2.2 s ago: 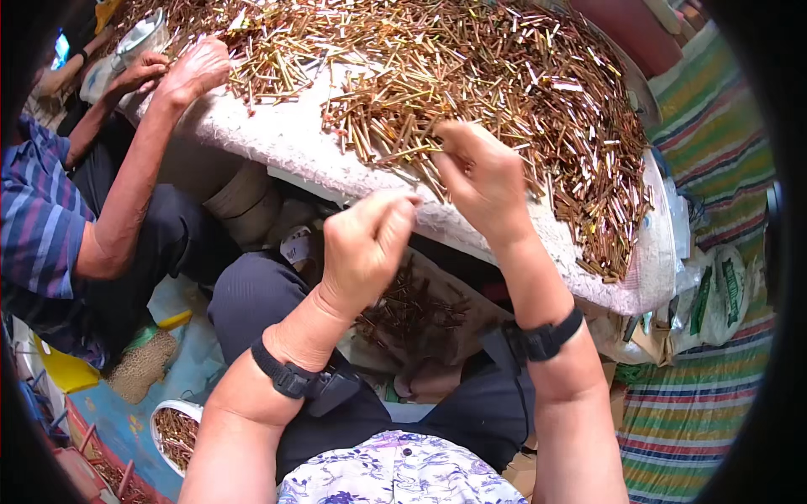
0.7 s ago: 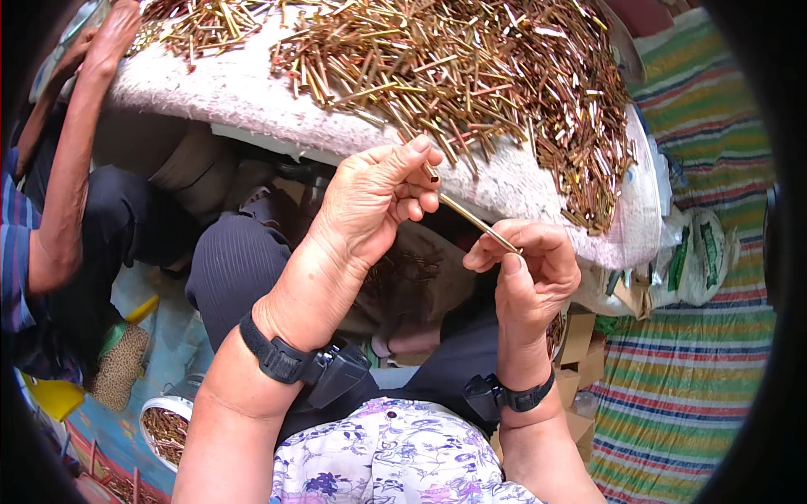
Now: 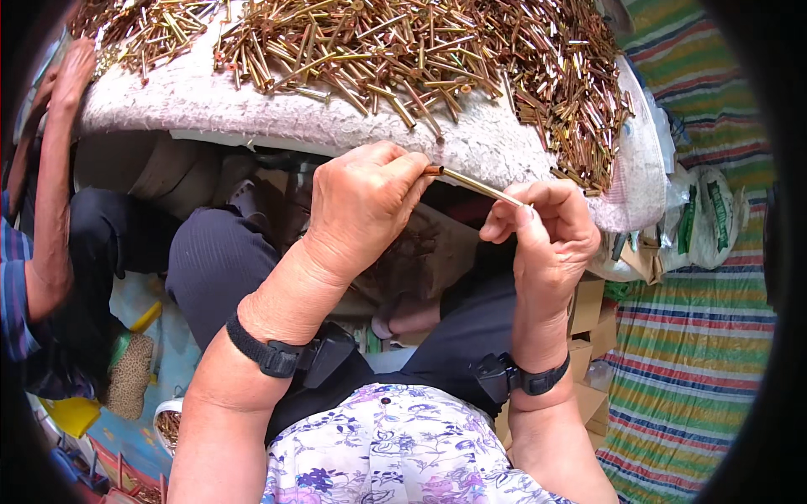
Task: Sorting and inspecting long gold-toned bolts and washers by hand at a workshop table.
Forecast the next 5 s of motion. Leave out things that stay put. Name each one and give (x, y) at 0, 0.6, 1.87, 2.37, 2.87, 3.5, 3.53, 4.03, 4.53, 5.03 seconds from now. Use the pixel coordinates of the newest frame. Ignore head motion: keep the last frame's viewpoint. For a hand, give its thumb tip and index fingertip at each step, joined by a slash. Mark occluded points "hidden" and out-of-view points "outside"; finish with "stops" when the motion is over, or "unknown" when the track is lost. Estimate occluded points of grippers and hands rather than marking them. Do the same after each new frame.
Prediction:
long gold bolt: (483, 189) (467, 199) (466, 223) (449, 195) (423, 166) (413, 156) (415, 158) (421, 155) (405, 157) (411, 162)
copper-toned metal sleeve: (432, 170) (432, 193) hidden hidden hidden hidden hidden hidden hidden hidden
left hand: (418, 178)/(420, 163) (420, 194)/(430, 176) (467, 221)/(464, 226) (441, 185)/(432, 216) (413, 159)/(410, 193) (399, 150)/(406, 177) (401, 151)/(409, 177) (405, 149)/(413, 178) (394, 152)/(401, 179) (399, 154)/(403, 182)
right hand: (514, 206)/(522, 199) (508, 201)/(519, 200) (474, 226)/(472, 237) (556, 167)/(558, 164) (473, 133)/(475, 126) (473, 120)/(477, 118) (494, 114)/(496, 111) (532, 95)/(537, 92) (498, 129)/(505, 119) (523, 90)/(523, 86)

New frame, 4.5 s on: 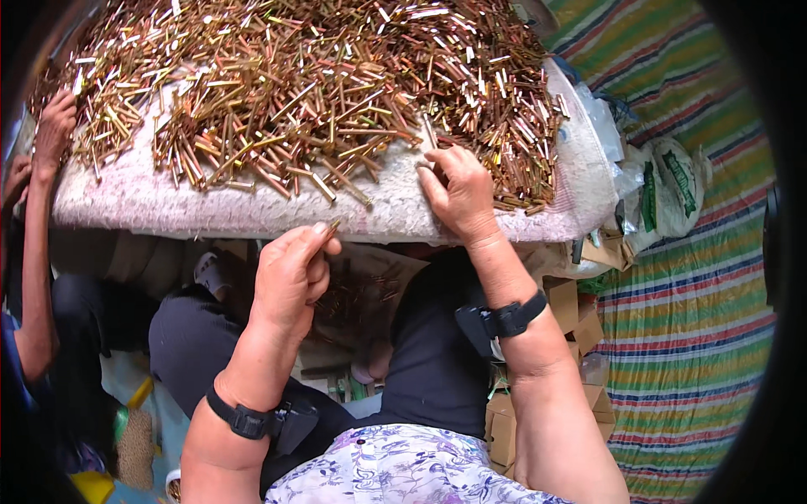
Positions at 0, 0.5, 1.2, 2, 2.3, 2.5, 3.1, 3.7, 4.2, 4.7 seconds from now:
long gold bolt: (332, 228) (339, 230) (331, 226) (371, 248) (367, 260) (388, 264) (379, 306) (352, 310) (345, 312) (356, 315)
small gold nut: hidden hidden hidden (386, 241) (375, 259) (396, 260) (388, 302) (361, 307) (353, 311) (369, 313)
left hand: (321, 225)/(332, 249) (326, 226)/(336, 251) (319, 222)/(332, 246) (362, 240)/(364, 267) (361, 257)/(362, 277) (376, 262)/(373, 280) (363, 305)/(361, 315) (345, 305)/(340, 325) (341, 310)/(336, 327) (349, 312)/(345, 308)
right hand: (426, 172)/(432, 161) (444, 127)/(444, 123) (433, 108)/(437, 99) (386, 249)/(397, 209) (379, 255)/(385, 226) (396, 253)/(393, 248) (384, 288)/(382, 306) (364, 294)/(366, 314) (351, 307)/(353, 317) (374, 286)/(376, 302)

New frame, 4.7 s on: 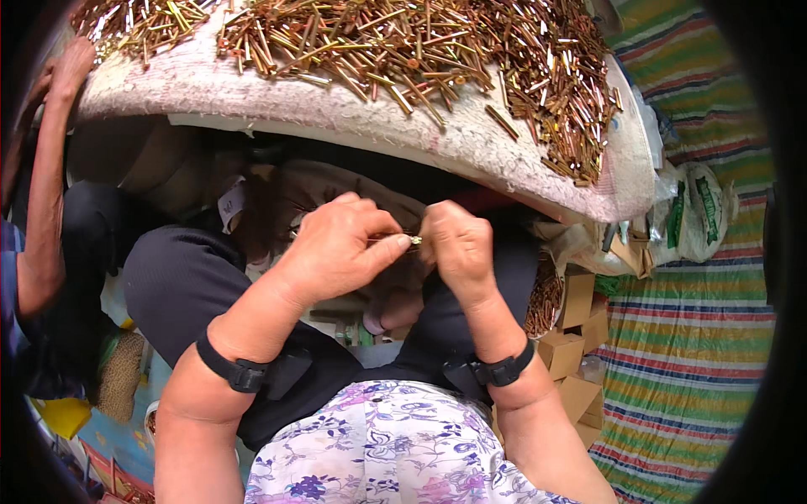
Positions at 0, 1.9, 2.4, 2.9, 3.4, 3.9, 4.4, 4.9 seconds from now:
handful of small gold nuts: hidden hidden hidden hidden hidden hidden (336, 150) (504, 106)
left hand: (395, 235)/(389, 232) (116, 81)/(121, 71) unknown
right hand: (427, 211)/(424, 230) (493, 168)/(484, 143) (501, 184)/(490, 152) (499, 189)/(488, 156) (495, 177)/(484, 148) (496, 126)/(509, 97) (525, 125)/(526, 116) (523, 127)/(526, 118)

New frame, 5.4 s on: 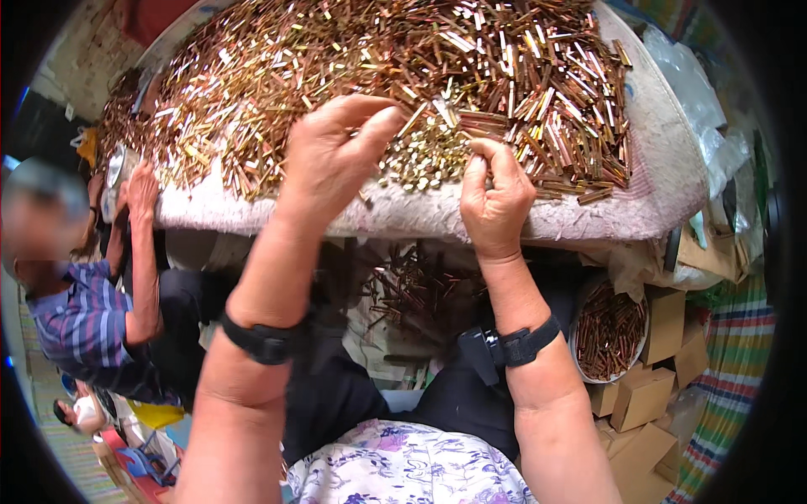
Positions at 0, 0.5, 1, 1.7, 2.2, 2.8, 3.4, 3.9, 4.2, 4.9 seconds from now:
handful of small gold nuts: hidden hidden hidden hidden hidden hidden (252, 229) (427, 144) (427, 144) hidden
left hand: (391, 118)/(391, 110) (281, 240)/(279, 232) (376, 158)/(377, 152) (388, 142)/(389, 137) (378, 141)/(381, 136) (293, 242)/(296, 238) (252, 237)/(253, 217) (430, 104)/(436, 82) (424, 101)/(417, 39) (332, 229)/(314, 244)
right hand: (482, 157)/(478, 145) (501, 165)/(492, 151) (474, 183)/(476, 173) (488, 200)/(482, 185) (489, 196)/(477, 183) (508, 175)/(503, 163) (474, 168)/(466, 164) (469, 170)/(466, 162) (466, 166)/(462, 160) (381, 188)/(383, 179)

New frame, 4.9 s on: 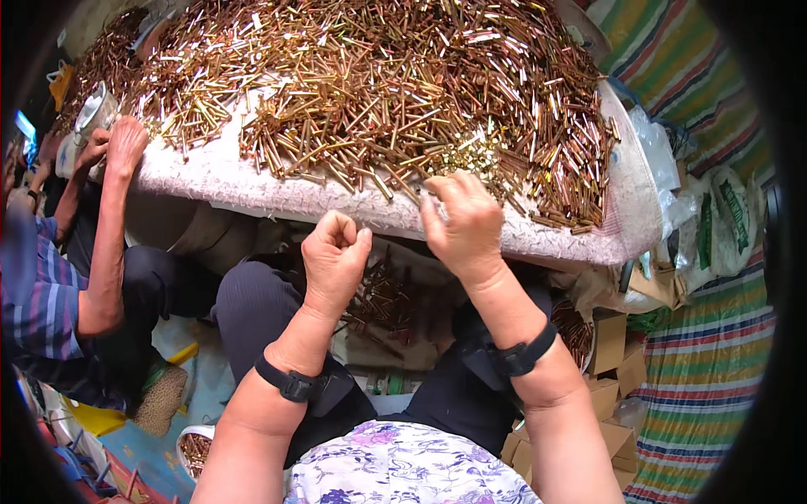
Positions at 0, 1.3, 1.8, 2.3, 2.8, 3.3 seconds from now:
long gold bolt: hidden (375, 231) (428, 246) (421, 276) (424, 262) (420, 262)
copper-toned metal sleeve: hidden (413, 214) (466, 225) (433, 273) (421, 271) (410, 269)
left hand: (368, 226)/(349, 238) (367, 235)/(382, 252) (416, 254)/(426, 265) (418, 258)/(429, 276) (415, 260)/(424, 277) (411, 259)/(420, 275)
right hand: (432, 195)/(436, 188) (423, 228)/(413, 188) (461, 231)/(483, 198) (448, 261)/(448, 266) (490, 232)/(495, 231) (491, 221)/(492, 220)

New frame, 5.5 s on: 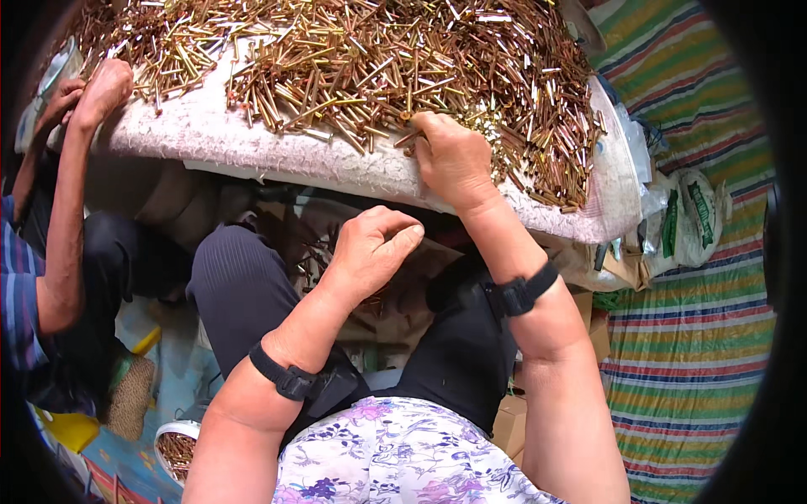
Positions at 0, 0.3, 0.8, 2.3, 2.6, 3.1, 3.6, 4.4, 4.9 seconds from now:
long gold bolt: hidden hidden (441, 231) (447, 239) (447, 234) (447, 235) (446, 238) (407, 239) (413, 258)
copper-toned metal sleeve: hidden hidden hidden (450, 237) (450, 233) (450, 233) (450, 236) (408, 237) (415, 257)
left hand: (416, 234)/(415, 228) (405, 214)/(412, 218) (436, 232)/(438, 239) (440, 234)/(438, 256) (440, 230)/(442, 247) (442, 230)/(442, 246) (440, 233)/(438, 251) (375, 197)/(429, 216) (396, 218)/(424, 240)
right hand: (421, 136)/(424, 128) (489, 124)/(492, 126) (515, 186)/(516, 183) (527, 184)/(531, 183) (530, 179)/(532, 179) (468, 237)/(464, 225) (474, 238)/(468, 224) (391, 250)/(395, 251) (450, 245)/(446, 235)

